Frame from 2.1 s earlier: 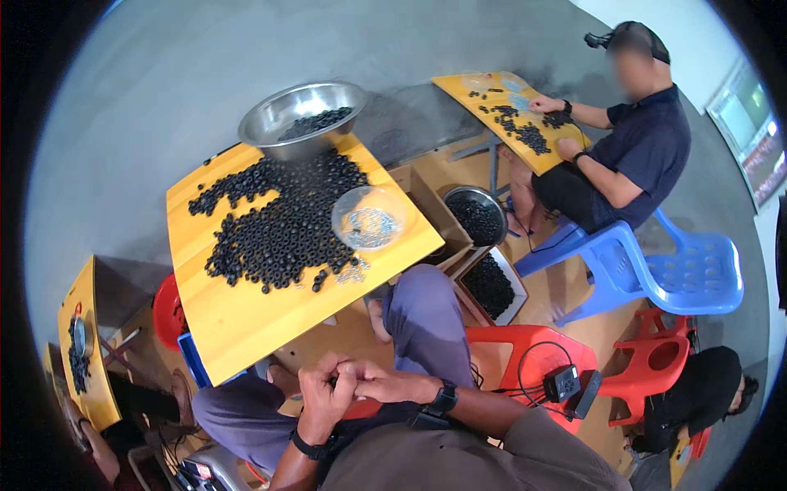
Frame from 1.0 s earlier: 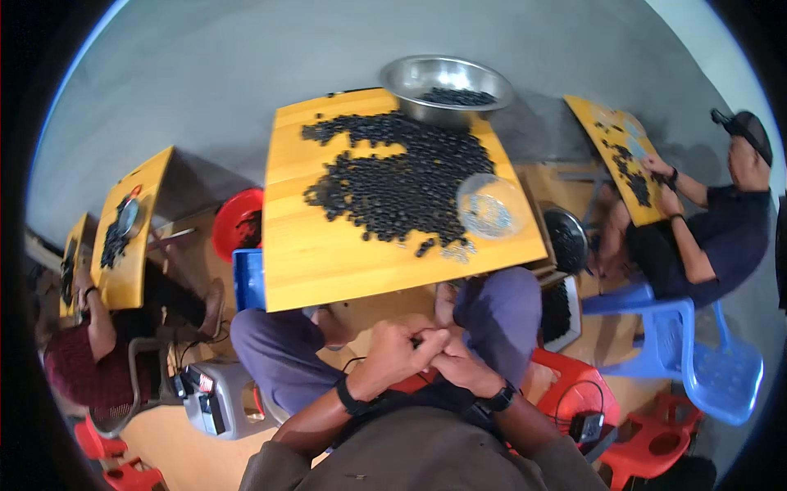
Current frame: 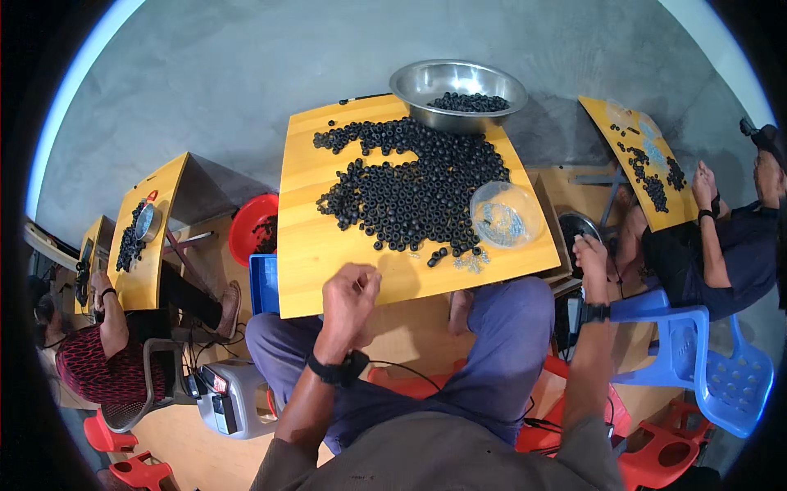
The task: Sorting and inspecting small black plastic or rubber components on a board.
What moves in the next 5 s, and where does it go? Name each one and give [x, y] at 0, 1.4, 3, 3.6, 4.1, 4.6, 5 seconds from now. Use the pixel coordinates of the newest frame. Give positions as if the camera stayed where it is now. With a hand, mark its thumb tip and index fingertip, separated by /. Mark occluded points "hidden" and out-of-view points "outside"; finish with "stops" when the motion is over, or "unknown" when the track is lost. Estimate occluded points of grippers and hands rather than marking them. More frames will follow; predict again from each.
black plastic ring: hidden [445, 309] [520, 289] stops
left hand: [378, 282]/[374, 280] [412, 313]/[411, 303] [316, 219]/[312, 207] [324, 239]/[323, 229] [336, 232]/[337, 221] [315, 238]/[316, 233] [341, 232]/[338, 226]
right hand: [576, 240]/[575, 237] [451, 310]/[441, 315] [527, 294]/[513, 297] stops

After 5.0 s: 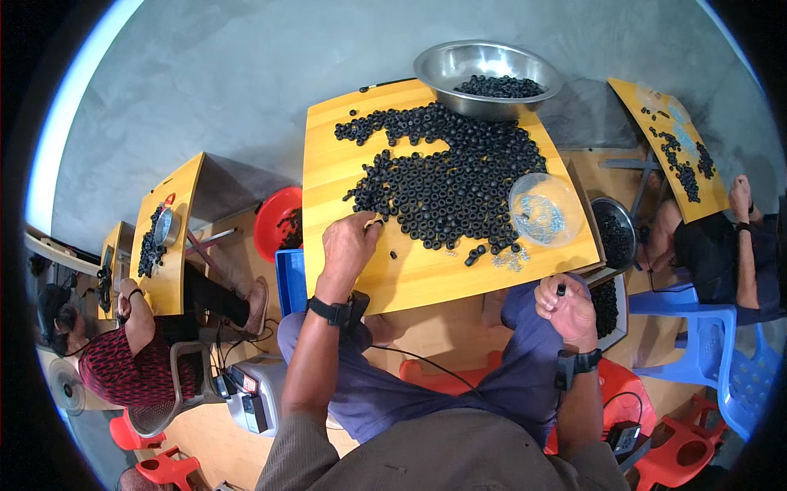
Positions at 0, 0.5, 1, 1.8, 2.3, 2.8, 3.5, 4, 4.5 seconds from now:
black plastic ring: [561, 290] [561, 291] [560, 290] [564, 290] [564, 292] [525, 302] hidden hidden [488, 344]
left hand: [373, 228]/[370, 222] [375, 243]/[373, 236] [440, 258]/[439, 251] [414, 268]/[410, 259] [420, 258]/[417, 254] [479, 316]/[479, 308] [469, 351]/[483, 338] [478, 356]/[495, 327] [487, 357]/[492, 335]
right hand: [569, 292]/[554, 298] [568, 295]/[554, 300] [570, 292]/[553, 301] [574, 293]/[555, 299] [574, 293]/[555, 300] [533, 305]/[518, 308] [486, 336]/[474, 338] [493, 323]/[481, 323] [497, 340]/[480, 339]

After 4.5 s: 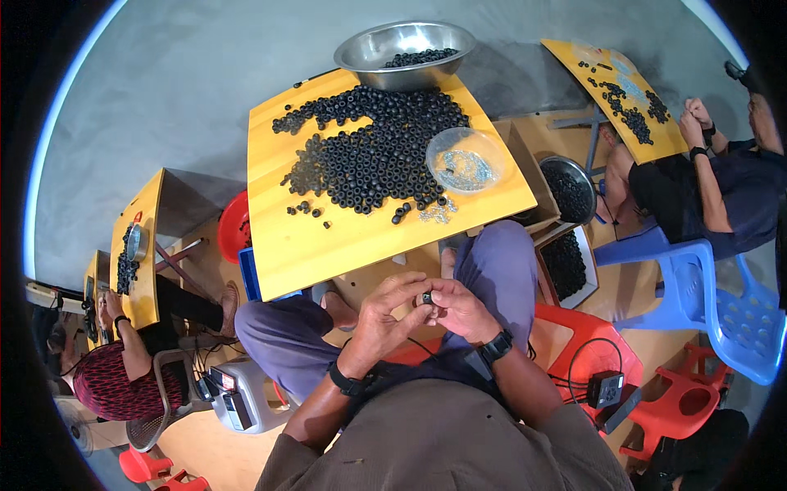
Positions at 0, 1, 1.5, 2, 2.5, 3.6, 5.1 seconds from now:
small black insert: [327, 225] [327, 225] [329, 225] [405, 293] [411, 292] [411, 296] hidden
left hand: [425, 312]/[426, 288] [324, 240]/[317, 228] [321, 231]/[324, 227] [398, 302]/[403, 292] [408, 300]/[408, 287] [411, 306]/[413, 292] [423, 291]/[420, 299]
right hand: [434, 294]/[417, 295] [435, 288]/[424, 298] [435, 288]/[422, 298] [427, 290]/[409, 294] [432, 289]/[414, 293] [427, 296]/[409, 296] [418, 311]/[413, 316]

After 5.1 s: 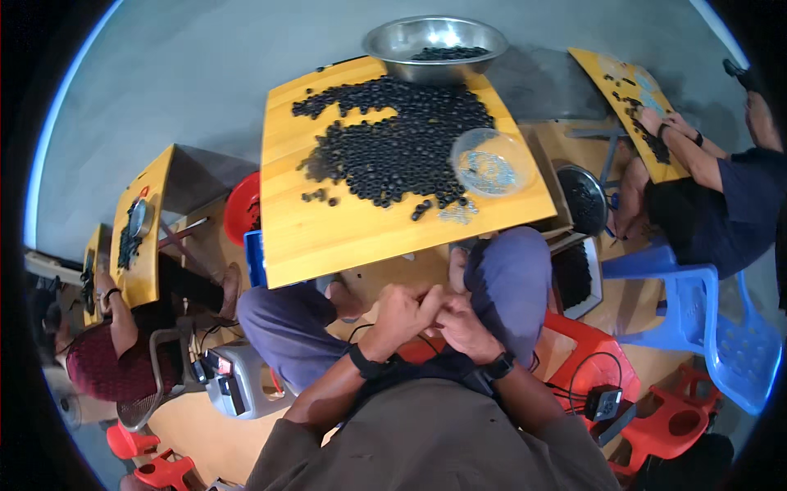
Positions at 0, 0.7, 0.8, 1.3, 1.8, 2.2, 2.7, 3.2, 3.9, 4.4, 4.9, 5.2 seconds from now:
black plastic ring: [333, 201] [333, 201] [333, 201] [333, 201] [328, 203] [405, 274] [425, 292] [468, 255] [465, 264] [460, 264] [456, 268] [454, 270]
left hand: [435, 291]/[430, 299] [442, 290]/[441, 288] [440, 295]/[438, 290] [384, 289]/[386, 290] [329, 211]/[327, 201] [404, 282]/[404, 272] [430, 303]/[433, 286] [383, 223]/[383, 216] [407, 248]/[407, 243] [449, 277]/[451, 271] [458, 283]/[456, 284] [452, 285]/[456, 271]
right hand: [428, 311]/[422, 315] [450, 294]/[438, 291] [499, 275]/[486, 267] [574, 184]/[567, 181] [563, 228]/[549, 221] [432, 279]/[418, 281] [434, 289]/[423, 294] [474, 258]/[462, 262] [469, 270]/[454, 267] [461, 266]/[447, 264] [465, 275]/[450, 274] [462, 270]/[450, 267]

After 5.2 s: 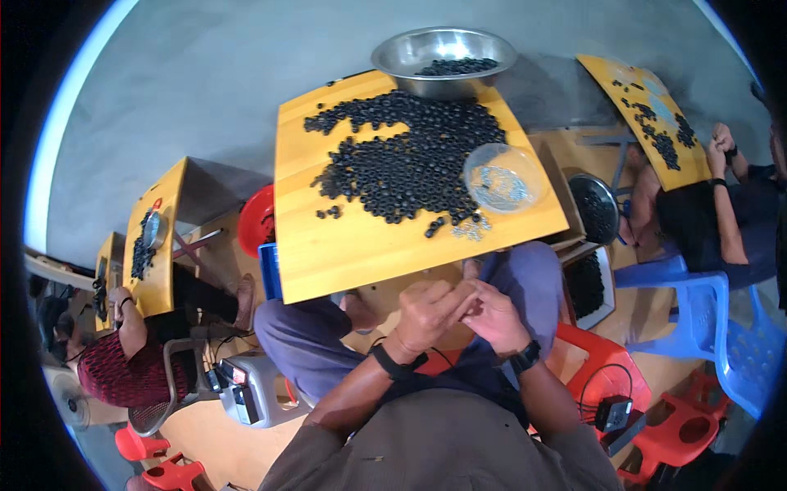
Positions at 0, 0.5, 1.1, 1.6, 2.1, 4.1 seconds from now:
black plastic ring: [466, 287] [464, 290] [466, 291] [464, 291] [463, 290] [455, 304]
small black insert: hidden [336, 217] [336, 217] [349, 225] hidden [451, 300]
left hand: [465, 301]/[469, 287] [457, 304]/[459, 280] [336, 233]/[330, 226] [343, 233]/[337, 228] [349, 236]/[349, 230] [442, 309]/[448, 297]
right hand: [476, 286]/[464, 282] [470, 287]/[456, 292] [476, 292]/[465, 302] [473, 292]/[461, 301] [471, 292]/[459, 301] [459, 304]/[445, 308]

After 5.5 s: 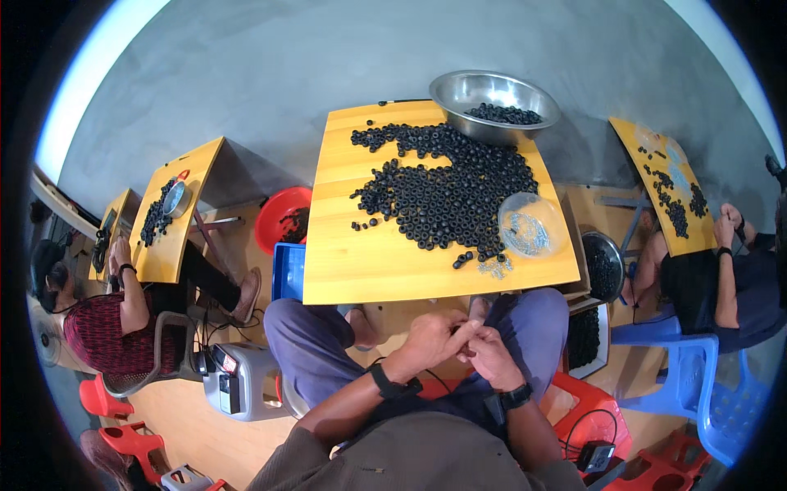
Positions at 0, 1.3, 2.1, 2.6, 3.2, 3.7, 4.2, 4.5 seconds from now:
black plastic ring: [373, 222] [373, 222] [439, 312] [446, 326] [447, 335] [538, 308] [542, 313] [543, 314]
left hand: [468, 325]/[465, 322] [383, 275]/[382, 270] [437, 319]/[442, 314] [442, 341]/[444, 321] [445, 347]/[447, 330] [396, 278]/[395, 276] [461, 284]/[460, 279] [471, 278]/[473, 273]
right hand: [464, 334]/[455, 338] [593, 273]/[601, 269] [455, 315]/[440, 320] [454, 325]/[441, 331] [457, 333]/[442, 337] [545, 312]/[529, 314] [548, 317]/[535, 322] [550, 320]/[534, 324]

